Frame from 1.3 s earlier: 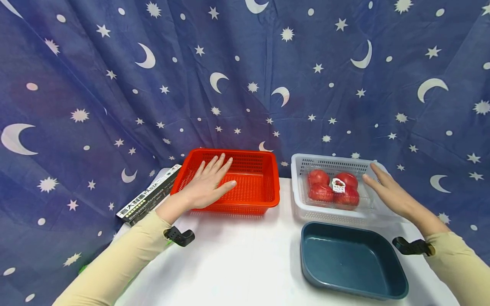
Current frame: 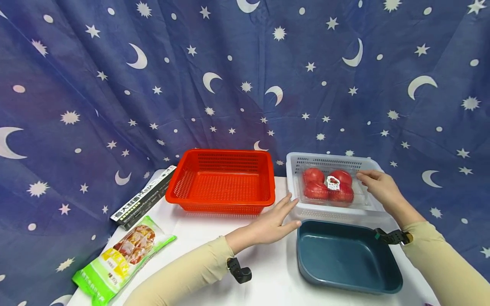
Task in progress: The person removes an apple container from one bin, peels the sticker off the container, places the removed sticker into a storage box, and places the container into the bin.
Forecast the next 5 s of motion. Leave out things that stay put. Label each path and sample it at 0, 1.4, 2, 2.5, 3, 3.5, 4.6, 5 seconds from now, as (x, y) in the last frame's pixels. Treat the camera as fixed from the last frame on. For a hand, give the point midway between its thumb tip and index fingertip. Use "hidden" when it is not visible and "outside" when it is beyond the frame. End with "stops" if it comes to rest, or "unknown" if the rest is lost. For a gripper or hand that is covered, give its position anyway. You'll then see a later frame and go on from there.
right hand: (356, 173) (357, 181) (355, 182) (355, 183) (353, 179) (348, 175) stops

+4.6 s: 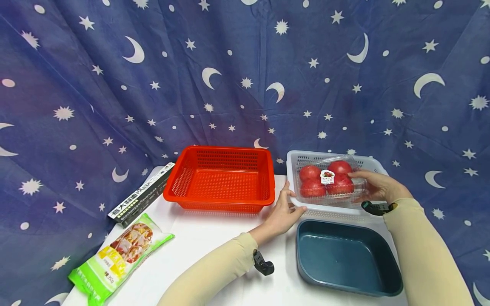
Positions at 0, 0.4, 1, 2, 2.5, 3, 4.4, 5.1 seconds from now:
clear plastic container of red apples: (328, 180) (329, 180) (334, 174) (339, 168) (339, 168) (338, 168) (312, 179) (299, 184)
white fruit label sticker: (327, 177) (328, 176) (333, 170) (338, 165) (339, 164) (339, 165) (316, 175) (302, 182)
left hand: (299, 203) (300, 202) (299, 202) (299, 203) (299, 203) (295, 199) (280, 171) (264, 176)
right hand: (350, 173) (350, 173) (358, 167) (364, 161) (365, 161) (365, 161) (344, 170) (331, 178)

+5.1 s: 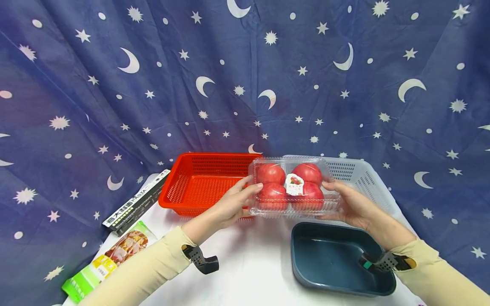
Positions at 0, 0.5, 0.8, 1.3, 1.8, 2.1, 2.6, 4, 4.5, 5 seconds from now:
clear plastic container of red apples: (291, 187) (281, 196) (275, 201) (265, 213) (254, 229) (247, 238) (238, 249) (230, 254) stops
white fruit label sticker: (294, 184) (284, 192) (278, 199) (268, 211) (256, 227) (247, 237) (238, 248) (230, 255) stops
left hand: (257, 180) (246, 187) (240, 193) (229, 205) (218, 220) (209, 228) (201, 240) (195, 247) (193, 245) (193, 241)
right hand: (322, 180) (312, 188) (307, 194) (299, 205) (289, 220) (281, 229) (271, 241) (261, 250) stops

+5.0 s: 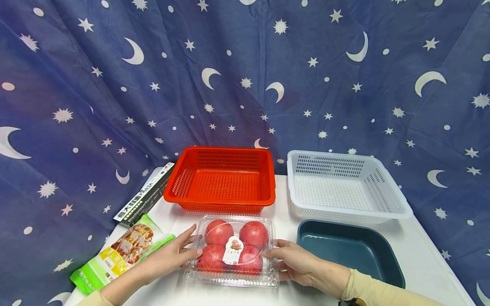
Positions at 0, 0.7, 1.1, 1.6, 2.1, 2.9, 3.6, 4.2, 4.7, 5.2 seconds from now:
left hand: (198, 237) (200, 247) stops
right hand: (267, 248) (273, 234) (268, 221) (249, 228) (233, 236) (231, 242) (233, 240) (233, 239) (233, 239) (235, 230)

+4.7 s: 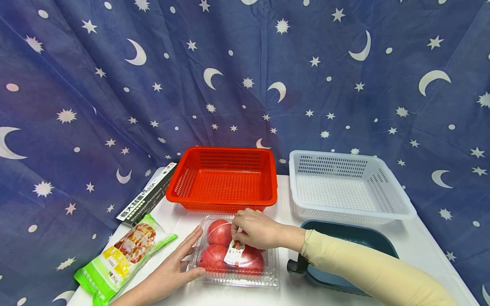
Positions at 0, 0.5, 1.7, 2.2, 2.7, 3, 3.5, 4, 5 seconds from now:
white fruit label sticker: (234, 252) (234, 242) (281, 218) (312, 228) (328, 249) (328, 256) stops
right hand: (234, 239) (237, 230) (285, 211) (315, 220) (328, 240) (330, 246) (328, 249) (325, 243) (285, 235)

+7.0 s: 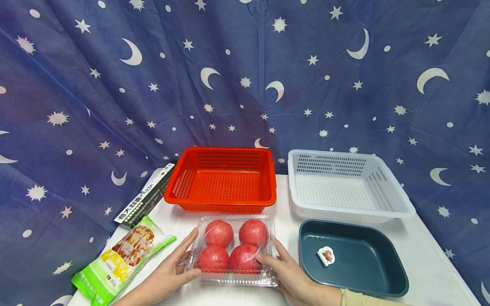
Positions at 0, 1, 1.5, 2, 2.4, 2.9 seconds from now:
clear plastic container of red apples: (232, 250) (232, 252) (232, 252) (231, 251) (231, 252) (232, 238)
left hand: (198, 249) (177, 203) (173, 199) stops
right hand: (262, 244) (262, 248) (261, 248) (262, 246) (263, 246) (268, 232)

